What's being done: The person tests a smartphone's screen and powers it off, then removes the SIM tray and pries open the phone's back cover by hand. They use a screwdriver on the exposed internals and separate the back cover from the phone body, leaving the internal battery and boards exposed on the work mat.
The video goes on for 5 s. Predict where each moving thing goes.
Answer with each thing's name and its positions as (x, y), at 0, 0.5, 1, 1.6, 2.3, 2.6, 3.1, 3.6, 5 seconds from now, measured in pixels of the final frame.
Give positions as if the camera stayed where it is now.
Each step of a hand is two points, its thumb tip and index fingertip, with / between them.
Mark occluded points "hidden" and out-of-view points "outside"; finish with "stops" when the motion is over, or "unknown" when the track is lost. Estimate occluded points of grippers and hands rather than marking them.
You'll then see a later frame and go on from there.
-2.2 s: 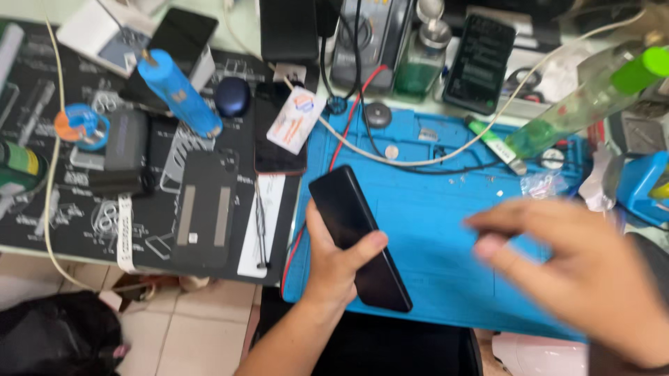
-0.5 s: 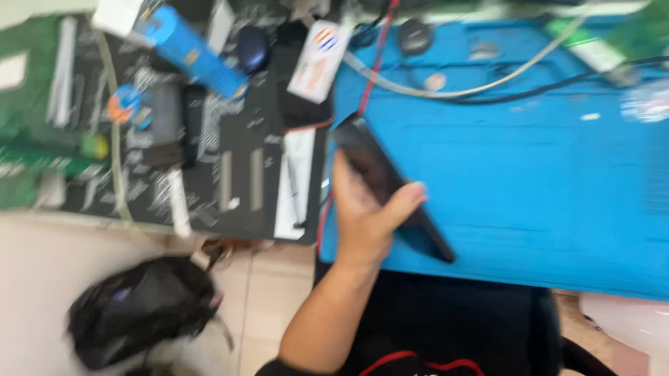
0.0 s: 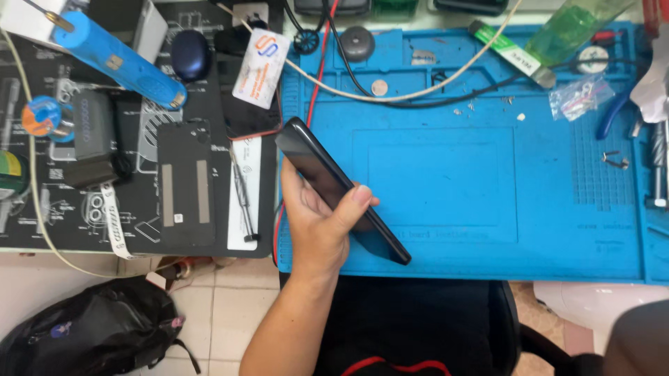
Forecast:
black smartphone: (342, 191) (325, 188) (327, 188) (324, 154) (311, 133) (305, 130) (300, 134) (300, 138) (319, 154)
left hand: (366, 191)/(315, 135) (349, 187)/(300, 138) (340, 185)/(289, 134) (342, 152)/(292, 102) (329, 134)/(280, 87) (322, 133)/(275, 86) (316, 137)/(270, 89) (318, 139)/(270, 91) (341, 156)/(293, 109)
right hand: (561, 143)/(575, 99) (468, 192)/(464, 169) (413, 154)/(413, 120) (420, 136)/(427, 91) (414, 58)/(391, 38) (413, 64)/(393, 52) (418, 74)/(398, 65) (418, 81)/(410, 57) (593, 116)/(601, 104)

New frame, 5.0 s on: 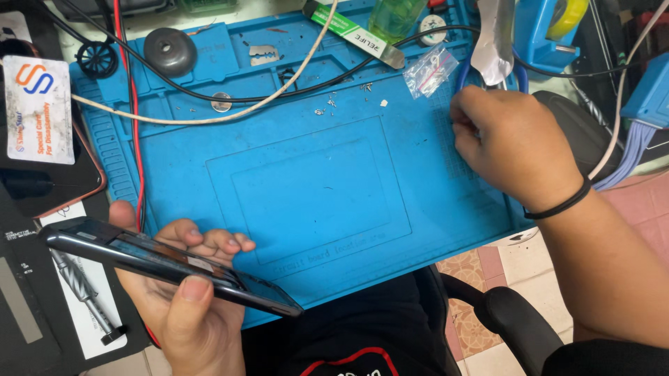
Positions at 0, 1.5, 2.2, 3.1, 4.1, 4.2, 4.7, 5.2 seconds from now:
black smartphone: (172, 267) (149, 273) (178, 297) (211, 245) (226, 220) (217, 228) (204, 245) (209, 248)
SIM tray with white card: hidden hidden hidden hidden (346, 242) (360, 234) (424, 133) (427, 132)
left hand: (195, 276)/(124, 211) (177, 264)/(91, 225) (209, 286)/(121, 239) (271, 220)/(146, 187) (284, 207)/(167, 155) (274, 219)/(151, 166) (223, 243)/(163, 196) (231, 247)/(166, 192)
right hand: (457, 128)/(461, 115) (237, 320)/(203, 301) (297, 334)/(278, 317) (322, 282)/(308, 256) (365, 240)/(340, 228) (378, 233)/(359, 219) (441, 130)/(444, 119) (440, 124)/(454, 113)

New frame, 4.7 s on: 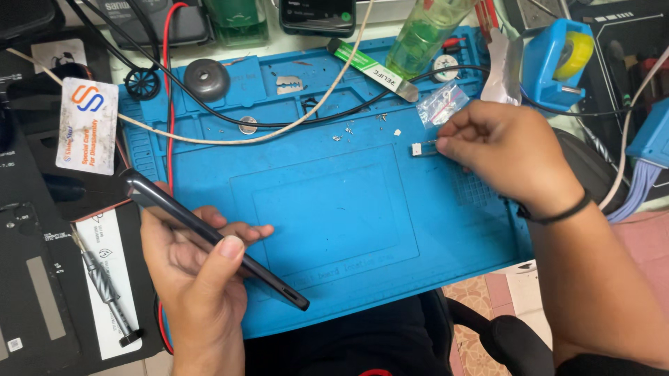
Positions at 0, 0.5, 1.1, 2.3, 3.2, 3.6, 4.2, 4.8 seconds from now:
black smartphone: (214, 240) (219, 242) (228, 247) (238, 260) (233, 267) (233, 270) (231, 266) (227, 264)
left hand: (232, 238)/(181, 193) (240, 242)/(185, 190) (248, 245)/(208, 212) (299, 263)/(203, 219) (300, 279)/(191, 230) (302, 282)/(191, 228) (301, 276)/(198, 221) (288, 260)/(195, 215)
right hand: (442, 148)/(445, 137) (441, 142)/(455, 133) (439, 174)/(424, 153) (341, 315)/(334, 293) (333, 319)/(328, 298) (336, 323)/(328, 297) (336, 317)/(323, 291) (330, 318)/(318, 291)

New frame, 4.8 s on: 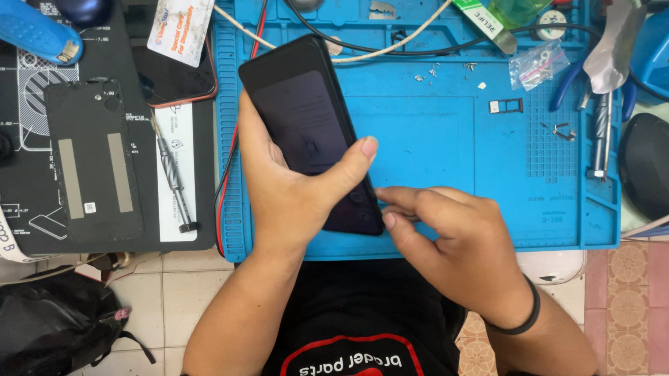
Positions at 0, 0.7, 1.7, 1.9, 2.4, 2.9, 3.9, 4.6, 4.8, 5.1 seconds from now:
black smartphone: (311, 138) (299, 129) (303, 143) (311, 143) (322, 154) (325, 155) (375, 172) (408, 175) (409, 175) (406, 186)
left hand: (372, 141)/(298, 78) (352, 128)/(294, 83) (372, 156)/(260, 75) (380, 160)/(267, 71) (370, 148)/(293, 69) (369, 151)/(293, 69) (417, 178)/(329, 63) (451, 233)/(427, 49) (445, 238)/(458, 77) (440, 246)/(471, 112)
right hand: (388, 217)/(383, 189) (375, 206)/(371, 179) (380, 215)/(374, 193) (382, 215)/(377, 194) (378, 220)/(379, 176) (379, 221)/(384, 174) (413, 207)/(476, 112) (479, 181)/(491, 142) (487, 207)/(483, 159) (504, 225)/(480, 176)

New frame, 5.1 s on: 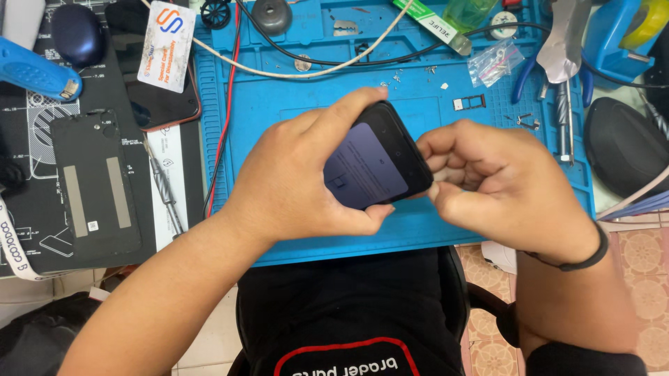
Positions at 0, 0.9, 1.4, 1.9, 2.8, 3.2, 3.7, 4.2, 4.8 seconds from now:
black smartphone: (350, 165) (348, 181) (323, 119) (300, 108) (305, 105) (306, 105) (300, 109) (297, 128) (293, 120)
left hand: (384, 214)/(383, 93) (369, 225)/(395, 71) (345, 194)/(275, 115) (333, 180)/(258, 110) (334, 195)/(254, 113) (335, 195)/(253, 115) (332, 177)/(269, 101) (354, 165)/(285, 108) (352, 169)/(265, 90)
right hand: (441, 193)/(416, 152) (445, 197)/(418, 144) (397, 186)/(414, 143) (375, 186)/(393, 147) (376, 183)/(395, 145) (377, 183)/(395, 145) (373, 190)/(387, 151) (374, 210)/(378, 176) (364, 216)/(363, 178)

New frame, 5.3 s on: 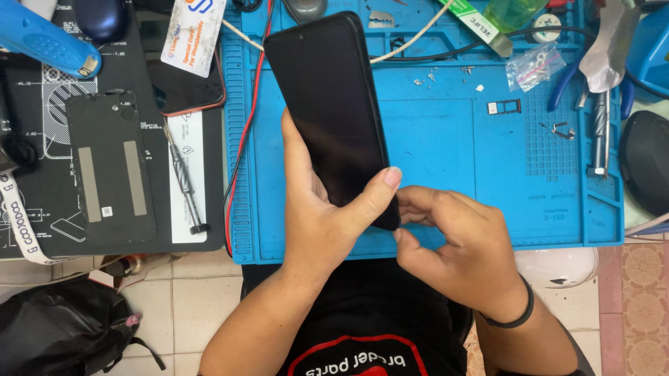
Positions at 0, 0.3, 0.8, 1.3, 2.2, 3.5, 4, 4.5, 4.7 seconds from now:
black smartphone: (334, 125) (347, 129) (381, 141) (394, 138) (417, 145) (413, 163) (414, 169) (420, 171) (431, 153)
left hand: (393, 175)/(314, 95) (399, 180)/(333, 100) (407, 185)/(331, 95) (413, 189)/(331, 97) (413, 228)/(361, 87) (381, 225)/(403, 107) (379, 230)/(410, 114) (383, 233)/(417, 118) (399, 221)/(406, 93)
right hand: (398, 231)/(403, 196) (401, 228)/(404, 201) (410, 224)/(422, 179) (412, 208)/(430, 162) (444, 183)/(507, 81) (499, 185)/(489, 147) (500, 194)/(486, 157) (503, 179)/(491, 158) (522, 153)/(513, 123)

